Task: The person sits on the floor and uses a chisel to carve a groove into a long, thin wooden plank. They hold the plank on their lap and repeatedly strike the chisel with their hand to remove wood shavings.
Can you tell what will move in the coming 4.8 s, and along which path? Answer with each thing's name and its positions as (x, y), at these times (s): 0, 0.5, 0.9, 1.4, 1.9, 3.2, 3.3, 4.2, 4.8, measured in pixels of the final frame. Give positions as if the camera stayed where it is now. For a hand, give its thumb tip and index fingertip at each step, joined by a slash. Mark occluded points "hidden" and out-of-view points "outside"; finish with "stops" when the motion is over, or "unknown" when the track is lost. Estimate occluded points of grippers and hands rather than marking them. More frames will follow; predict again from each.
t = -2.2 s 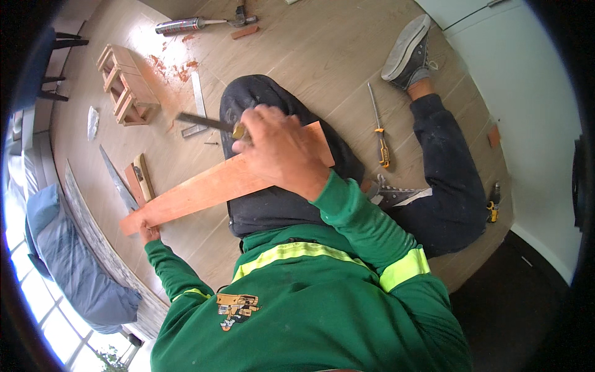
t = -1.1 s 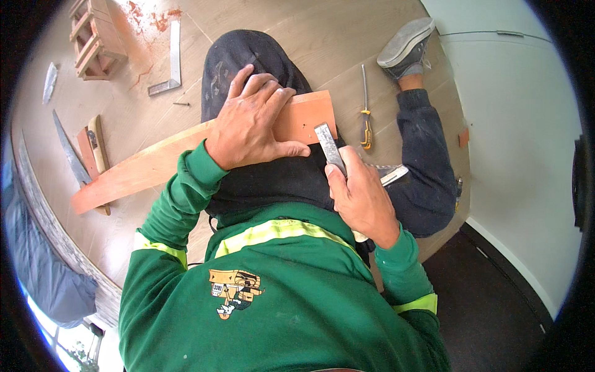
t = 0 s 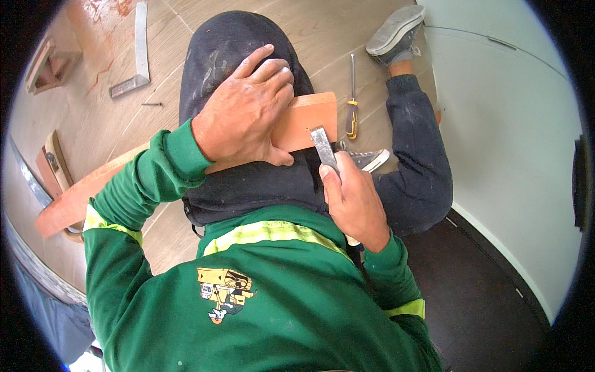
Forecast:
wood-handled chisel: (329, 160) (328, 158) (329, 158) (332, 157) (334, 150) (334, 136) (333, 134) (326, 153) (319, 148)
left hand: (285, 156)/(282, 93) (285, 152)/(284, 92) (287, 151)/(284, 92) (284, 151)/(283, 95) (281, 149)/(285, 92) (279, 146)/(284, 91) stops
right hand: (323, 169)/(331, 170) (322, 167)/(330, 165) (323, 167)/(332, 166) (327, 167)/(337, 167) (332, 162)/(343, 158) (339, 145)/(350, 143) (338, 144)/(350, 141) (321, 158)/(321, 173) (313, 154)/(313, 169)

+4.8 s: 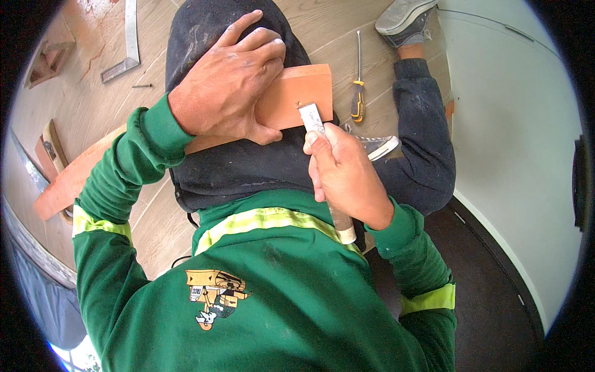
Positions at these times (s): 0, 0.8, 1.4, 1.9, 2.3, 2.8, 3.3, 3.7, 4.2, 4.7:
wood-handled chisel: (317, 129) (313, 116) (328, 105) (324, 105) (323, 105) (323, 104) (310, 92) (347, 107) (333, 127) (322, 126)
right hand: (309, 136)/(309, 153) (305, 120)/(306, 139) (334, 114)/(345, 110) (329, 114)/(341, 110) (329, 114)/(340, 109) (329, 114)/(339, 109) (335, 93)/(327, 82) (347, 122)/(352, 106) (332, 140)/(344, 122) (325, 139)/(338, 122)

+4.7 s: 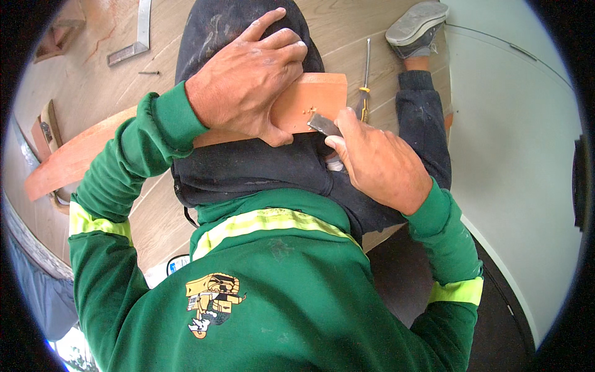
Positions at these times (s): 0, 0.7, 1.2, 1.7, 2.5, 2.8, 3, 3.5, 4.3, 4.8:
long reddish wooden plank: (119, 121) (212, 136) (226, 138) (226, 137) (230, 138) (227, 139) (223, 138) (232, 137) stops
wood-handled chisel: (332, 130) (310, 119) (332, 112) (322, 112) (328, 111) (326, 108) (317, 109) (318, 93) (341, 111) (332, 109)
left hand: (283, 126)/(292, 70) (281, 116)/(290, 60) (296, 112)/(290, 60) (292, 113)/(293, 57) (294, 114)/(308, 56) (290, 112)/(308, 58) (285, 111)/(307, 57) (297, 99)/(303, 51) (295, 108)/(303, 58) (298, 105)/(304, 61)
right hand: (333, 143)/(347, 127) (307, 132)/(321, 125) (332, 113)/(325, 126) (322, 118)/(326, 121) (329, 122)/(341, 112) (330, 119)/(342, 109) (317, 118)/(329, 112) (316, 95)/(310, 109) (336, 116)/(333, 127) (326, 115)/(330, 119)

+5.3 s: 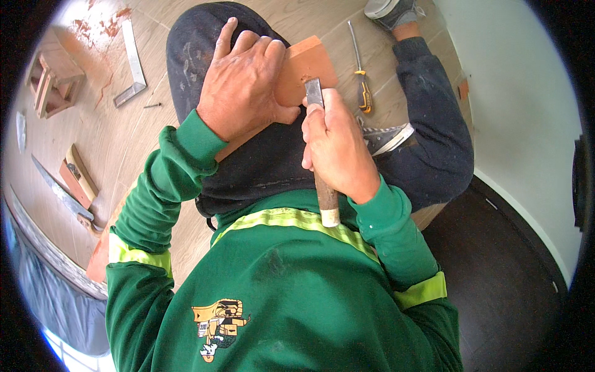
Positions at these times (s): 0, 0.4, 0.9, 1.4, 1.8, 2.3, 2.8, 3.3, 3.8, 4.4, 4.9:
long reddish wooden plank: (231, 149) (228, 143) (224, 141) (219, 142) (221, 143) (215, 144) (210, 146) (212, 147) (212, 147) (220, 144) (221, 146)
wood-handled chisel: (316, 100) (312, 95) (310, 88) (304, 86) (322, 82) (314, 81) (301, 90) (296, 93) (295, 95) (337, 149) (330, 150)
left hand: (288, 101)/(277, 61) (286, 99)/(276, 56) (275, 98)/(273, 54) (273, 107)/(272, 60) (274, 105)/(275, 56) (275, 108)/(280, 57) (274, 120)/(272, 69) (269, 120)/(271, 75) (273, 119)/(273, 72) (281, 107)/(276, 59) (294, 109)/(279, 45)
right hand: (309, 108)/(311, 113) (300, 104)/(308, 107) (305, 97)/(318, 97) (318, 98)/(322, 88) (328, 91)/(337, 88) (328, 88)/(332, 80) (319, 92)/(316, 83) (312, 90)/(309, 82) (310, 90)/(305, 84) (325, 106)/(315, 114) (327, 100)/(304, 122)

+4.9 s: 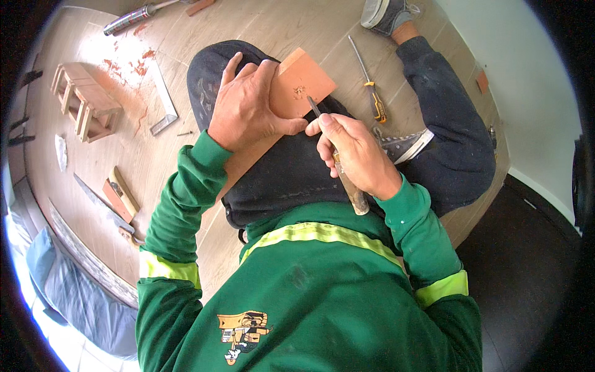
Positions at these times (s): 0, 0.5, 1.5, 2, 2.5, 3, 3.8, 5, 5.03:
wood-handled chisel: (337, 160) (313, 114) (307, 121) (298, 111) (295, 100) (352, 139) (322, 109) (311, 99) (311, 99)
left hand: (302, 127)/(278, 71) (302, 128)/(281, 77) (299, 130)/(277, 81) (291, 121)/(274, 76) (291, 111)/(271, 71) (300, 128)/(279, 74) (298, 129)/(278, 75) (299, 134)/(278, 78) (299, 134)/(279, 78)
right hand: (324, 113)/(311, 137) (317, 116)/(316, 139) (306, 127)/(318, 135) (298, 112)/(309, 130) (291, 98)/(298, 116) (345, 93)/(340, 107) (323, 117)/(339, 115) (319, 107)/(330, 95) (317, 107)/(328, 94)

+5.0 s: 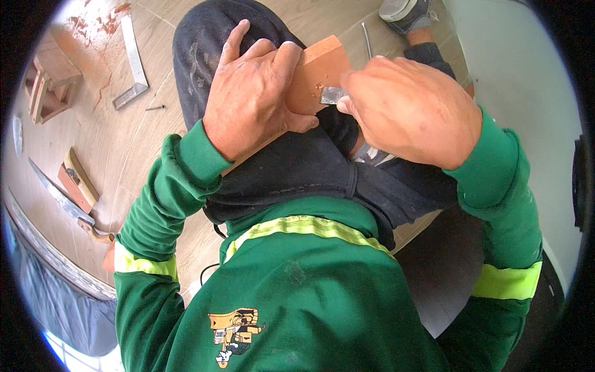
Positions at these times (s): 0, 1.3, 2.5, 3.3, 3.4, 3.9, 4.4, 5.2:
long reddish wooden plank: (240, 162) (231, 161) (178, 194) (175, 168) (176, 170) (207, 150) (277, 116) (352, 83)
wood-handled chisel: (340, 96) (371, 117) (348, 98) (329, 82) (333, 82) (362, 93) (444, 96) (403, 112)
left hand: (303, 124)/(297, 59) (303, 117)/(294, 51) (283, 144)/(235, 75) (275, 131)/(261, 72) (278, 132)/(263, 71) (138, 198)/(128, 185) (176, 178)/(148, 186) (352, 102)/(320, 57)
right hand: (349, 108)/(359, 94) (391, 77)/(371, 75) (349, 104)/(360, 102) (341, 82)/(334, 76) (348, 79)/(340, 74) (331, 90)/(332, 81) (444, 63)/(441, 62) (400, 117)/(404, 117)

